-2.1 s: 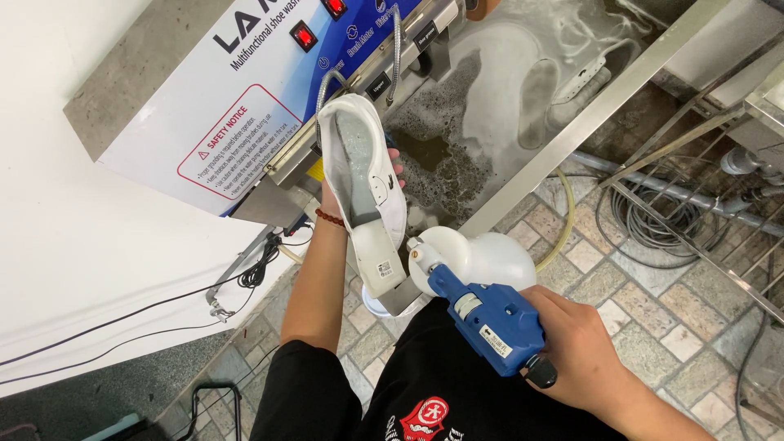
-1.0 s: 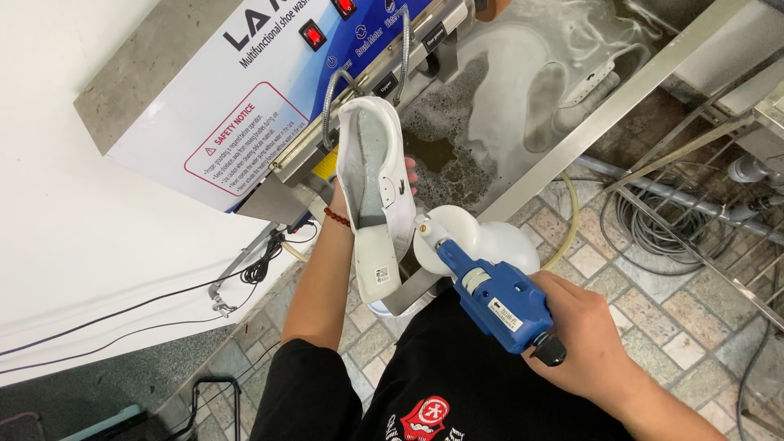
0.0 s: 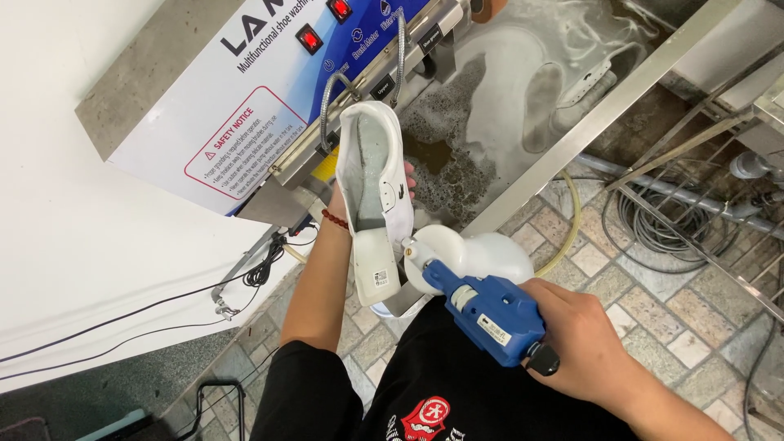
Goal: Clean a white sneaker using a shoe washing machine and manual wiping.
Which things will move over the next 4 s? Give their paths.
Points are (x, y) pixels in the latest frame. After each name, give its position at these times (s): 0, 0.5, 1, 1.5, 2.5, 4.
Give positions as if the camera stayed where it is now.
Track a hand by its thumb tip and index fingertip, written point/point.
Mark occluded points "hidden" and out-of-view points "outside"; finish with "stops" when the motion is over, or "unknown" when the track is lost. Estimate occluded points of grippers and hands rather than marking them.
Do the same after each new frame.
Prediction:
white sneaker: (375, 186) (380, 188) (395, 184) (395, 178) (381, 165) (375, 164)
blue spray gun with white bottle: (480, 300) (485, 288) (499, 251) (507, 234) (503, 250) (508, 270)
left hand: (361, 146)/(398, 152) (361, 150)/(400, 148) (367, 150)/(408, 149) (359, 150)/(388, 145) (348, 154)/(358, 126) (343, 160)/(348, 125)
right hand: (527, 347)/(514, 298) (523, 338)/(515, 286) (511, 302)/(520, 273) (515, 290)/(525, 256) (517, 301)/(526, 273) (530, 323)/(535, 280)

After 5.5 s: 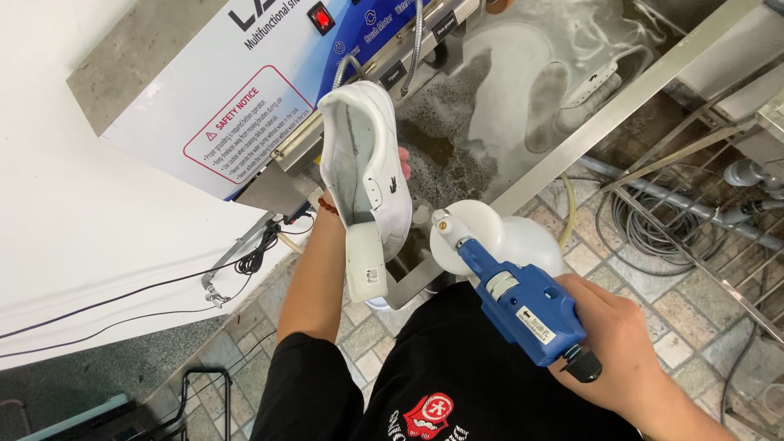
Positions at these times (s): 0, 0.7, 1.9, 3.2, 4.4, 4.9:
white sneaker: (365, 172) (366, 177) (384, 188) (341, 224) (377, 275) (382, 268)
blue spray gun with white bottle: (516, 292) (526, 288) (530, 284) (575, 256) (500, 297) (499, 301)
left hand: (354, 144)/(389, 137) (357, 141)/(391, 142) (366, 144)/(395, 142) (311, 244)/(299, 222) (393, 336)/(349, 300) (378, 280)/(352, 258)
right hand: (548, 343)/(544, 289) (554, 331)/(556, 286) (548, 328)/(550, 277) (586, 297)/(588, 281) (514, 343)/(520, 332) (507, 348)/(516, 339)

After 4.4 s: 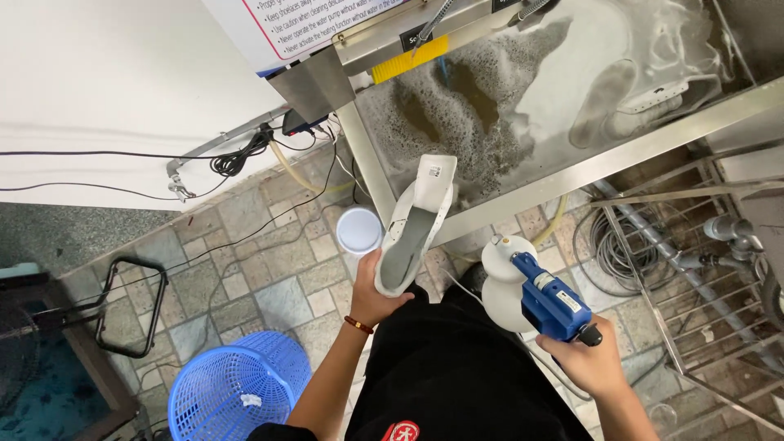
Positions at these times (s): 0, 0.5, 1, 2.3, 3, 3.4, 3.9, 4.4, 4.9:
blue spray gun with white bottle: (541, 294) (541, 298) (518, 297) (520, 287) (511, 299) (529, 294) (528, 293) (513, 295) (504, 296)
left hand: (410, 296)/(377, 247) (416, 237)/(392, 204) (436, 160)/(441, 156) (437, 166)/(438, 156) (426, 167)/(421, 162) (427, 169)/(423, 164) (426, 173)/(422, 167) (421, 163)/(418, 156) (419, 147)/(421, 145)
right hand: (543, 341)/(551, 332) (535, 344)/(546, 338) (516, 339)/(525, 316) (518, 331)/(530, 308) (514, 338)/(522, 312) (527, 336)/(537, 315) (526, 336)/(536, 313) (518, 337)/(527, 313) (517, 340)/(527, 316)

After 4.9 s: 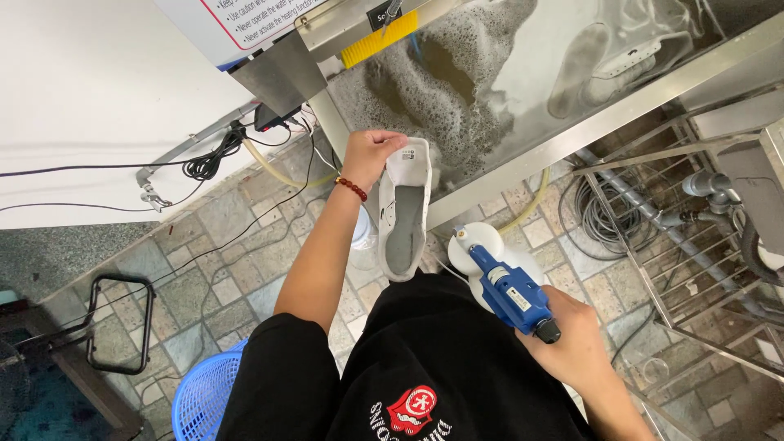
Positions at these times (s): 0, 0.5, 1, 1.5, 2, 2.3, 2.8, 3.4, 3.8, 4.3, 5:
blue spray gun with white bottle: (505, 285) (503, 286) (501, 290) (500, 286) (511, 283) (515, 281) (515, 280) (513, 277) (507, 287) (529, 291) (571, 277)
left hand: (404, 139)/(406, 136) (404, 132)/(409, 133) (403, 131)/(407, 130) (404, 128)/(409, 127) (418, 144)/(415, 132) (421, 141)/(412, 143) (421, 142)/(412, 146) (422, 143)/(413, 143) (424, 146)/(415, 142) (410, 172)/(407, 166) (382, 234)/(377, 240)
right hand: (521, 328)/(529, 303) (521, 330)/(528, 303) (521, 335)/(525, 298) (517, 332)/(522, 298) (526, 330)/(536, 303) (527, 325)/(538, 299) (527, 325)/(537, 300) (524, 322)/(536, 300) (523, 332)/(530, 301) (542, 334)/(548, 305) (595, 311)/(588, 283)

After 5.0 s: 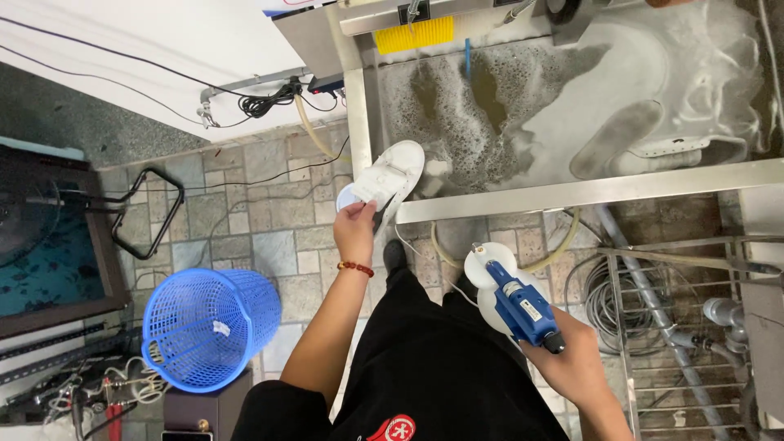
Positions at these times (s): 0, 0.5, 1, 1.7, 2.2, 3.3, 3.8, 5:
white sneaker: (387, 190) (399, 192) (407, 192) stops
blue spray gun with white bottle: (516, 301) (523, 296) (518, 297) (497, 302) (482, 296) (485, 300) (485, 296) (485, 281)
left hand: (371, 198)/(366, 204) (392, 186)/(395, 177) (395, 191)/(401, 182) (386, 195)/(394, 170) (379, 184)/(394, 174) (381, 180)/(392, 172) stops
right hand: (523, 342)/(530, 314) (524, 341)/(532, 317) (510, 338)/(519, 315) (503, 340)/(508, 307) (497, 335)/(500, 300) (503, 343)/(503, 302) (502, 337)/(502, 300) (497, 323)/(503, 293)

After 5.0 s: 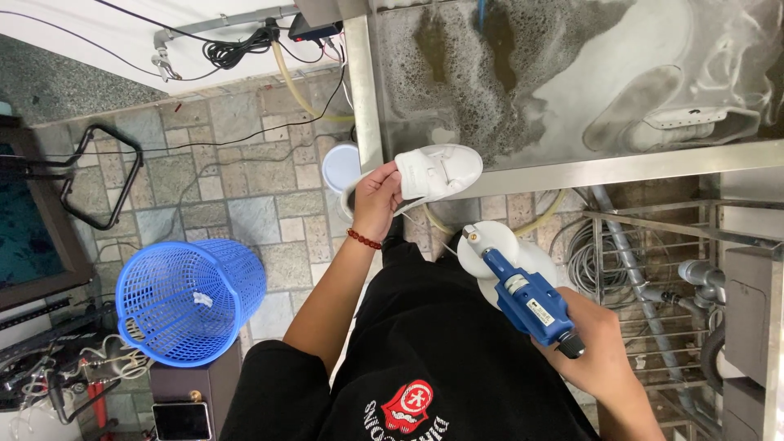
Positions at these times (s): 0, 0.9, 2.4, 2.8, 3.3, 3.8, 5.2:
blue spray gun with white bottle: (522, 293) (520, 295) (541, 303) (546, 320) (541, 325) (542, 321) (537, 303)
right hand: (536, 338)/(543, 307) (538, 341)/(543, 305) (555, 350)/(561, 313) (571, 364)/(570, 317) (567, 373)/(563, 317) (571, 368)/(565, 315) (560, 349)/(559, 303)

